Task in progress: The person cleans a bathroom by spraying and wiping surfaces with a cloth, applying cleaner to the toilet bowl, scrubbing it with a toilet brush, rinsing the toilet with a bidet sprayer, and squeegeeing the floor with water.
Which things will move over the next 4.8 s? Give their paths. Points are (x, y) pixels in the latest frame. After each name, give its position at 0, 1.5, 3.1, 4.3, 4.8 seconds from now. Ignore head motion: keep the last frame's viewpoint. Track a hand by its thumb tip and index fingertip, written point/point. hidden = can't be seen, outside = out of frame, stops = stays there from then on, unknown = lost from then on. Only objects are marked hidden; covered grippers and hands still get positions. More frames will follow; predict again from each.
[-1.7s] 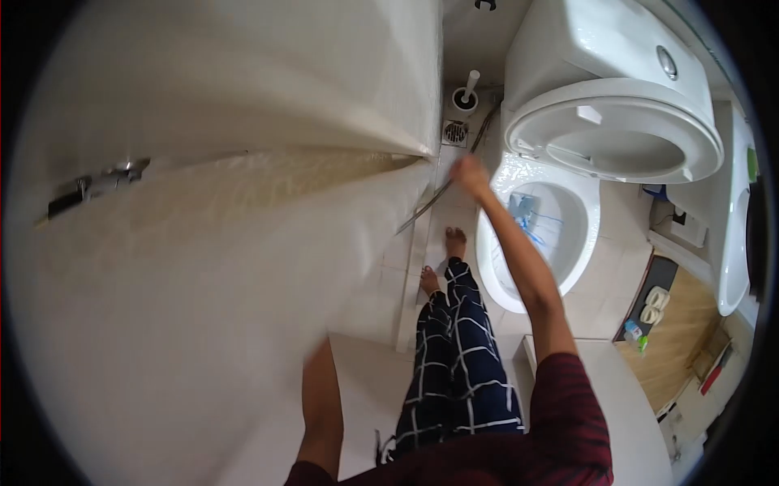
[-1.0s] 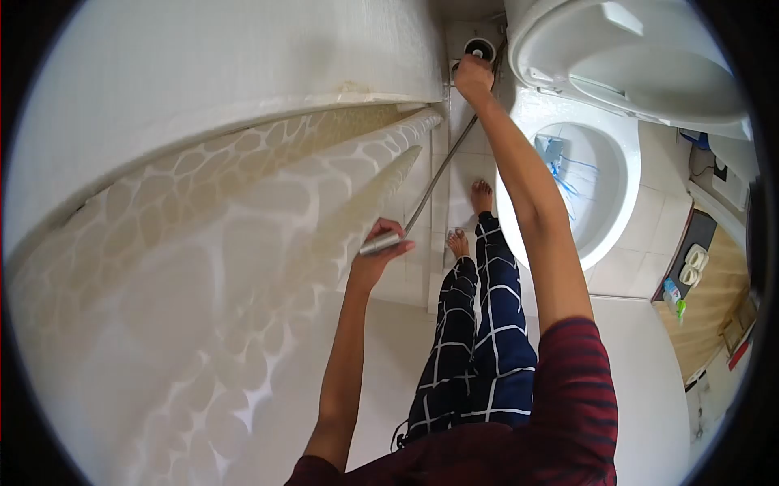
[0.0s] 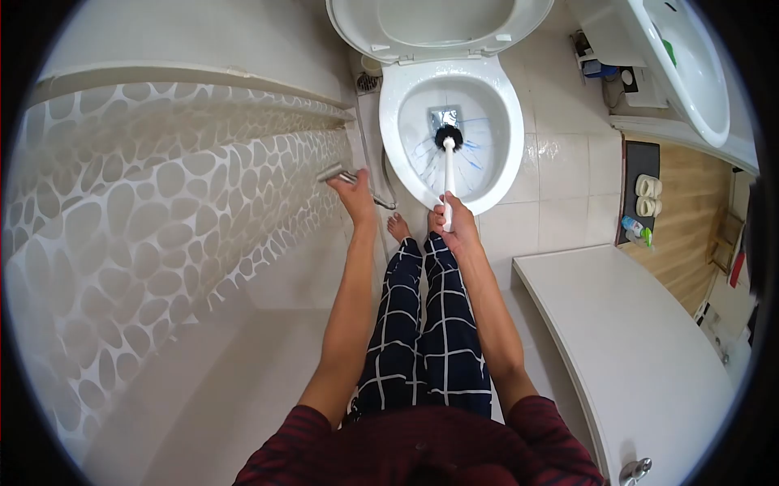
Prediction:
chrome bidet sprayer: (346, 179) (398, 171) (372, 158) (396, 172) (393, 188)
white toilet brush with black bristles: (449, 173) (472, 170) (400, 118) (481, 96) (473, 202)
left hand: (356, 167)/(342, 168) (399, 163)/(409, 166) (370, 162)/(374, 161) (390, 158)/(399, 162) (390, 175)/(398, 178)
right hand: (448, 193)/(443, 199) (487, 177)/(485, 163) (424, 114)/(428, 124) (523, 129)/(511, 118) (508, 198)/(503, 190)

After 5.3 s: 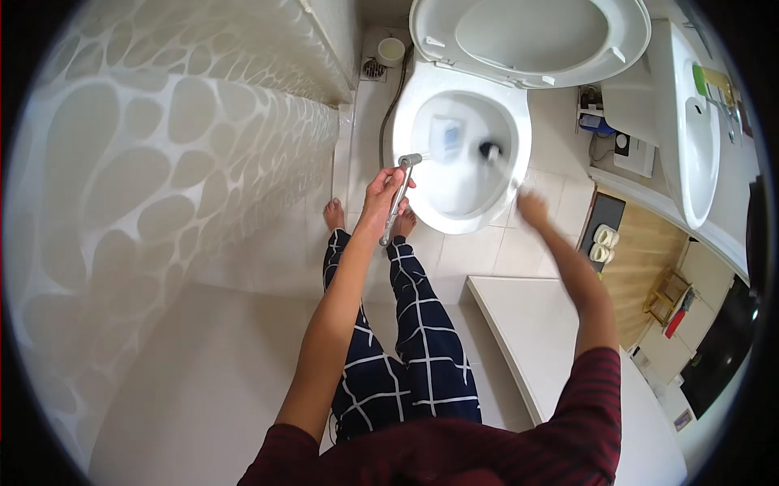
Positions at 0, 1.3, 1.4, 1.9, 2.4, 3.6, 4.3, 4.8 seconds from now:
chrome bidet sprayer: (402, 187) (411, 118) (415, 117) (426, 126) (429, 123) (473, 128) (373, 126) (420, 112)
white toilet brush with black bristles: (503, 168) (441, 141) (463, 124) (471, 138) (461, 134) (485, 128) (476, 132) (445, 69)
left hand: (399, 170)/(404, 174) (417, 99)/(414, 106) (421, 101)/(418, 107) (432, 109)/(426, 115) (435, 109)/(430, 114) (481, 111)/(474, 114) (377, 109)/(377, 113) (420, 93)/(419, 98)
right hand: (502, 208)/(498, 189) (458, 182)/(462, 158) (462, 176)/(472, 152) (451, 163)/(455, 155) (450, 160)/(453, 149) (497, 179)/(510, 160) (483, 183)/(489, 157) (500, 117)/(481, 91)

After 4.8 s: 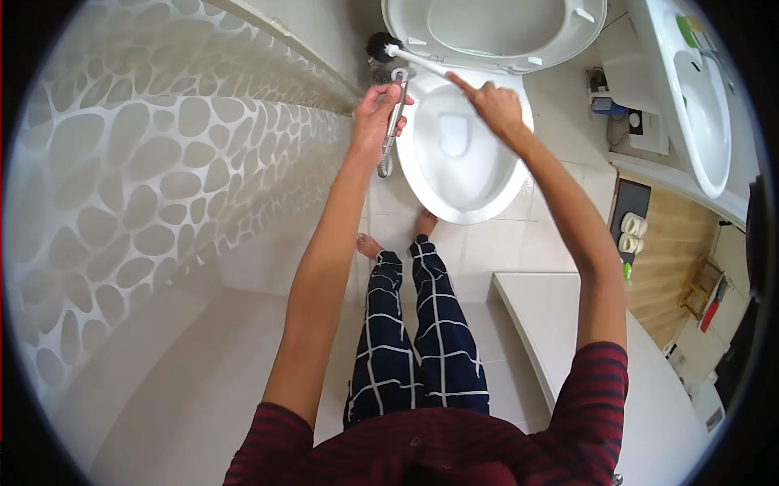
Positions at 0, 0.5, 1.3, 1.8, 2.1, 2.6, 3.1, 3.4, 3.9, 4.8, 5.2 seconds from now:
chrome bidet sprayer: (396, 104) (375, 96) (391, 86) (381, 94) (426, 99) (448, 83) (462, 83) (444, 96) (394, 124) (416, 154) (435, 149)
white toilet brush with black bristles: (422, 63) (444, 74) (432, 61) (496, 89) (467, 80) (509, 103) (521, 97) (493, 104) (469, 123) (474, 196) (481, 200)
left hand: (390, 87)/(394, 92) (372, 81)/(377, 87) (386, 66)/(388, 73) (382, 79)/(384, 85) (427, 80)/(426, 84) (461, 66)/(454, 71) (474, 68)/(465, 72) (456, 80)/(448, 83) (401, 109)/(399, 111) (417, 139)/(420, 147) (431, 129)/(436, 139)
right hand: (484, 101)/(458, 79) (505, 111)/(490, 86) (495, 97)/(476, 76) (542, 118)/(529, 98) (525, 113)/(512, 92) (502, 124)/(502, 123) (508, 109)/(509, 107) (475, 125)/(486, 124) (452, 147)/(454, 142) (493, 204)/(486, 196) (503, 223)/(498, 214)

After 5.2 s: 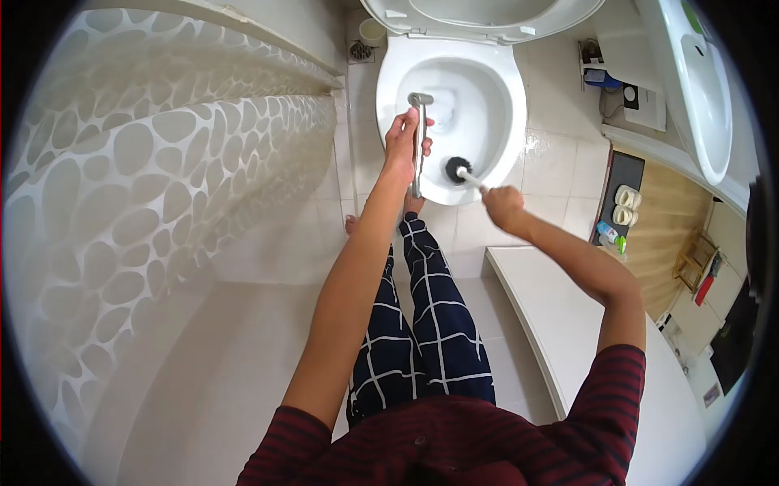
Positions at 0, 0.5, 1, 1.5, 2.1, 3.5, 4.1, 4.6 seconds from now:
chrome bidet sprayer: (420, 131) (433, 136) (410, 134) (387, 120) (412, 128) (403, 119) (395, 99) (392, 108)
white toilet brush with black bristles: (471, 180) (504, 133) (506, 132) (425, 120) (438, 150) (444, 93) (481, 98) (430, 88)
left hand: (415, 109)/(421, 120) (432, 113)/(435, 124) (410, 113)/(412, 122) (386, 99)/(388, 108) (419, 118)/(411, 124) (408, 104)/(401, 107) (403, 90)/(397, 89) (392, 99)/(389, 99)
right hand: (495, 204)/(490, 194) (519, 160)/(512, 147) (520, 157)/(511, 143) (443, 144)/(446, 124) (468, 178)/(465, 170) (435, 107)/(444, 103) (466, 127)/(468, 114) (444, 133)/(451, 111)

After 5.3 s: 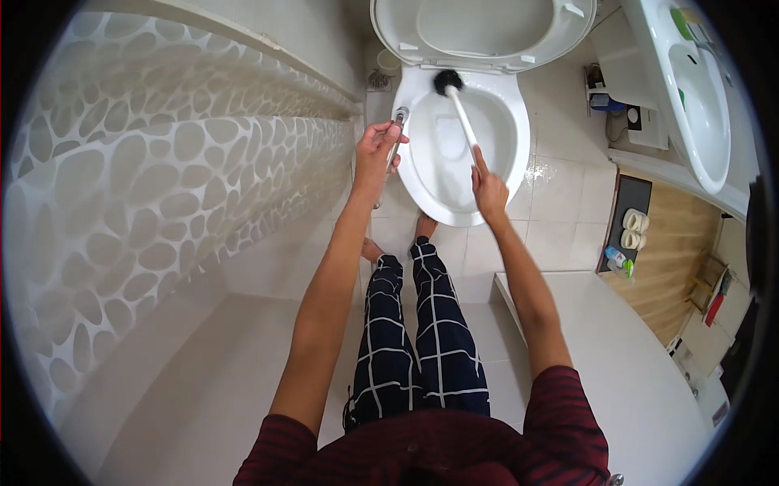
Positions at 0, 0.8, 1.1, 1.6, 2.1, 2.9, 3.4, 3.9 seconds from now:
chrome bidet sprayer: (396, 136) (417, 146) (414, 144) (464, 39) (503, 54) (471, 11) outside (427, 23)
white toilet brush with black bristles: (464, 119) (474, 197) (437, 156) (491, 189) (494, 212) (482, 208) (467, 209) (459, 210)
white toilet seat: (483, 23) (483, 23) (483, 23) (483, 23) (498, 31) (488, 23) stops
left hand: (401, 127)/(399, 129) (423, 135)/(421, 137) (415, 137)/(413, 138) (480, 35)/(471, 34) (523, 59)/(516, 40) (500, 44)/(476, 22) (444, 7)/(431, 16) (433, 10)/(437, 32)
right hand: (471, 169)/(476, 144) (485, 217)/(481, 201) (459, 180)/(456, 169) (494, 215)/(499, 209) (501, 238)/(502, 224) (489, 240)/(493, 220) (474, 245)/(478, 225) (466, 244)/(470, 224)

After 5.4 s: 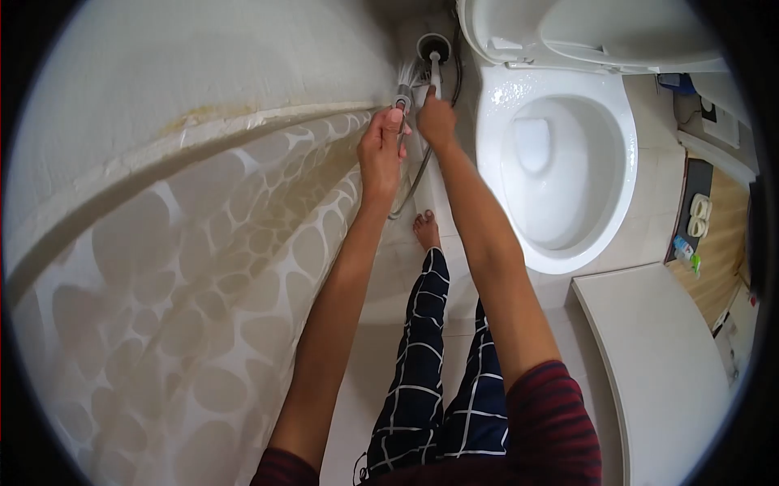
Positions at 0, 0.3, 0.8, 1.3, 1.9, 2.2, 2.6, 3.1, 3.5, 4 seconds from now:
chrome bidet sprayer: (400, 112) (402, 125) (408, 135) (405, 136) (401, 138) (401, 141) (415, 191) (599, 290) (636, 314) (626, 319)
white toilet brush with black bristles: (435, 74) (443, 146) (440, 150) (434, 77) (434, 45) (432, 80) (429, 130) (447, 144) stops
white toilet brush holder cup: (433, 49) (437, 92) (440, 88) (437, 42) (434, 32) (426, 76) (428, 130) (465, 149) (465, 149) hidden
left hand: (394, 109)/(406, 114) (400, 124)/(407, 127) (405, 134)/(412, 138) unknown
right hand: (421, 113)/(433, 88) (435, 186)/(444, 162) (437, 189)/(446, 168) (426, 120)/(440, 96) (428, 65)/(436, 55) (436, 80)/(439, 77) (427, 131)/(439, 122) (614, 301)/(588, 277) (640, 327)/(626, 310) (630, 335)/(616, 315)

